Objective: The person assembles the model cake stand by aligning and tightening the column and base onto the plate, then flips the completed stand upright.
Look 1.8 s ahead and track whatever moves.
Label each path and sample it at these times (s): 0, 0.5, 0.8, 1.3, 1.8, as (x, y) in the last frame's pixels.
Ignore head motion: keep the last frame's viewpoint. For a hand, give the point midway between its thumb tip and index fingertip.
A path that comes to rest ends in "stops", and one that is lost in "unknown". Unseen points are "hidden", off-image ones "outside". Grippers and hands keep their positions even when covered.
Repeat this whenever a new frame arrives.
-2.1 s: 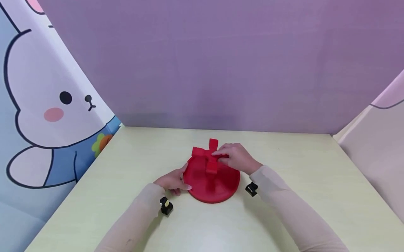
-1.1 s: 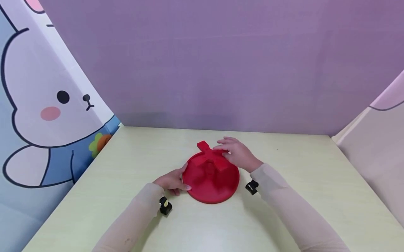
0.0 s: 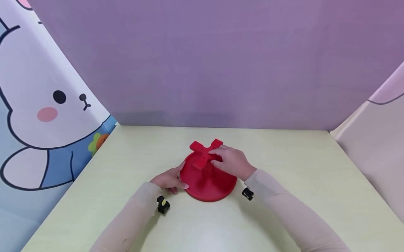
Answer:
right hand: (209, 160) (213, 152) (213, 155) (214, 158) (212, 160)

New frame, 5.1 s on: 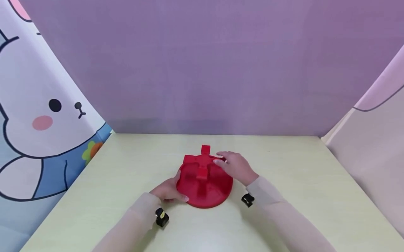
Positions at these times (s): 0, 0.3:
right hand: (215, 159) (227, 158)

